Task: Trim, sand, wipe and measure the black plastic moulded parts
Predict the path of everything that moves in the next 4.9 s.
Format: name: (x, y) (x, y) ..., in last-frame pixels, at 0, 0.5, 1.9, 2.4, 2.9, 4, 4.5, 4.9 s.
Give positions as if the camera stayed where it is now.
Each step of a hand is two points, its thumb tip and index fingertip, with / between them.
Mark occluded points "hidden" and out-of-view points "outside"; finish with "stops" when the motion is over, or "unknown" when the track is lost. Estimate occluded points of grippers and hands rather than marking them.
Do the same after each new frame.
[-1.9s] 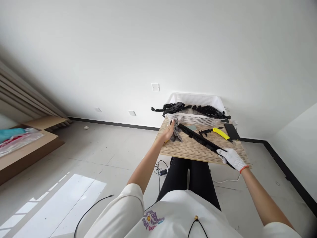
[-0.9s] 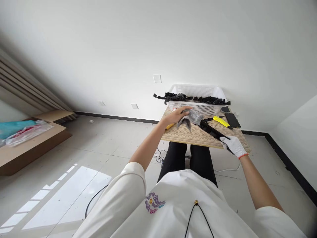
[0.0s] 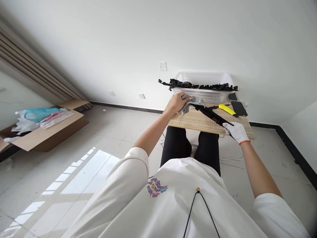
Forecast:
long black plastic moulded strip: (211, 115) (210, 117) (209, 119) (209, 118) (210, 120) (193, 121) (198, 102) (189, 117)
grey wiping cloth: (187, 104) (190, 107) (188, 110) (190, 107) (187, 108) (184, 90) (199, 111) (182, 92)
left hand: (191, 98)/(185, 100) (186, 103)/(185, 102) (185, 106)/(185, 103) (188, 106)/(187, 105) (189, 107)/(183, 107) (180, 90)/(183, 94) (199, 114)/(199, 110) (185, 93)/(178, 88)
right hand: (223, 123)/(226, 129) (221, 125)/(226, 129) (221, 125)/(226, 129) (221, 125)/(227, 129) (221, 125)/(225, 130) (196, 140)/(196, 143) (193, 133)/(194, 136) (188, 144)/(190, 147)

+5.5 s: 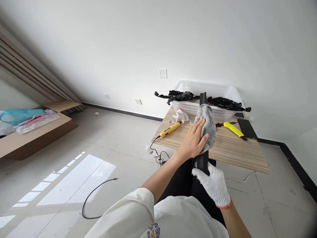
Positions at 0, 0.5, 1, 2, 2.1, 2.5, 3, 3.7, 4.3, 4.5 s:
long black plastic moulded strip: (203, 132) (185, 120) (186, 149) (185, 151) (186, 151) (180, 165) (185, 199) (172, 173) (198, 138) (202, 134)
grey wiping cloth: (207, 126) (197, 131) (189, 135) (183, 126) (183, 126) (161, 134) (158, 160) (138, 148) (187, 116) (187, 112)
left hand: (207, 135)/(206, 120) (198, 142)/(202, 127) (193, 121)/(179, 105) (177, 105)/(181, 110) (177, 105)/(181, 111) (158, 112)/(162, 121) (154, 134)/(165, 149) (141, 107)/(140, 131) (191, 89)/(198, 97) (182, 88)/(190, 100)
right hand: (193, 170)/(195, 171) (183, 167)/(186, 163) (184, 188)/(186, 185) (187, 197)/(189, 194) (187, 196)/(190, 195) (188, 199)/(192, 189) outside/(194, 221) (184, 193)/(191, 195) (195, 167)/(200, 176) (206, 161)/(212, 166)

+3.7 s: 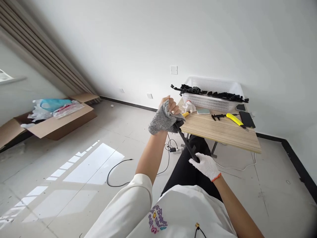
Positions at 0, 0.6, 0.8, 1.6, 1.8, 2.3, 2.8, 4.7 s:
long black plastic moulded strip: (185, 141) (204, 120) (207, 118) (205, 114) (201, 108) (204, 104) (200, 96) (212, 101)
grey wiping cloth: (165, 120) (197, 101) (197, 99) (190, 102) (188, 91) (208, 76) (199, 68) (207, 117)
left hand: (168, 93)/(167, 108) (202, 82)/(206, 88) (195, 82)/(200, 90) (192, 84)/(189, 94) (186, 72)/(190, 84) (204, 68)/(204, 76) (196, 66)/(195, 55) (207, 123)/(207, 114)
right hand: (192, 161)/(197, 163) (200, 144)/(204, 151) (209, 140)/(214, 146) (214, 125)/(219, 126) (205, 123)/(210, 126) (196, 126)/(200, 132) (195, 126)/(199, 131) (209, 122)/(205, 124)

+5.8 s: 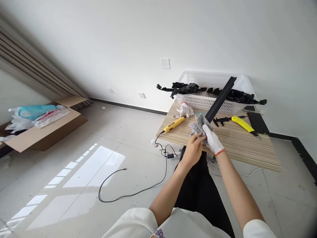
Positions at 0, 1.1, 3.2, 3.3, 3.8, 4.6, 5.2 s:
long black plastic moulded strip: (218, 102) (168, 99) (197, 126) (184, 129) (198, 137) (189, 140) (192, 140)
grey wiping cloth: (199, 126) (191, 138) (197, 114) stops
left hand: (201, 144)/(206, 137) (192, 142)/(194, 143) (197, 160)/(205, 162) (188, 159)/(196, 161) (189, 166)/(196, 168) (186, 167)/(193, 170) (188, 167)/(195, 171)

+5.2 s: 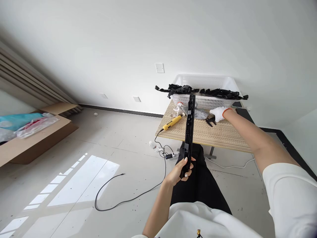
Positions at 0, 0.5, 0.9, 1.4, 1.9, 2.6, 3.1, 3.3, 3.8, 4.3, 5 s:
long black plastic moulded strip: (189, 134) (193, 135) (196, 138) (198, 139) (198, 139) (199, 138) (198, 139) (197, 139) (198, 138) (198, 138) (195, 136)
black caliper: (212, 120) (228, 111) (205, 123) (203, 125) (202, 123) (203, 124) (203, 122) (202, 122) (203, 123) (201, 123) (205, 126)
left hand: (187, 157)/(194, 161) (191, 154)/(198, 159) (195, 155)/(202, 161) (196, 156)/(203, 162) (197, 156)/(203, 162) (197, 157)/(204, 163) (196, 157)/(204, 162) (196, 156)/(205, 162) (196, 156)/(205, 162) (196, 156)/(205, 162) (195, 154)/(203, 159)
right hand: (218, 121)/(212, 116) (220, 114)/(218, 113) (198, 125)/(199, 126) (198, 125)/(197, 130) (196, 124)/(201, 130) (197, 129)/(203, 130) (197, 127)/(202, 128) (197, 127)/(201, 129) (199, 129)/(202, 130) (197, 128)/(199, 134) (200, 131)/(202, 139)

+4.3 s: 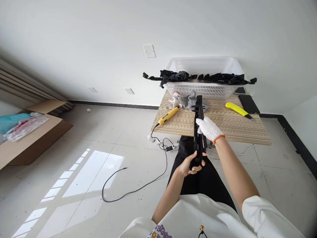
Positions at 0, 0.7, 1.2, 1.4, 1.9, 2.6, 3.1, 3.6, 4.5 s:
long black plastic moulded strip: (198, 131) (195, 129) (194, 126) (194, 127) (193, 125) (194, 124) (195, 124) stops
black caliper: (201, 115) (205, 119) (203, 138) (210, 142) (203, 140) (200, 138) (199, 139) stops
right hand: (197, 121)/(199, 127) (200, 124)/(202, 133) (202, 150)/(199, 153) (206, 150)/(204, 162) (208, 147)/(205, 142) (200, 146)/(203, 149) (198, 149)/(203, 144) (199, 151)/(203, 144) (199, 150)/(203, 154)

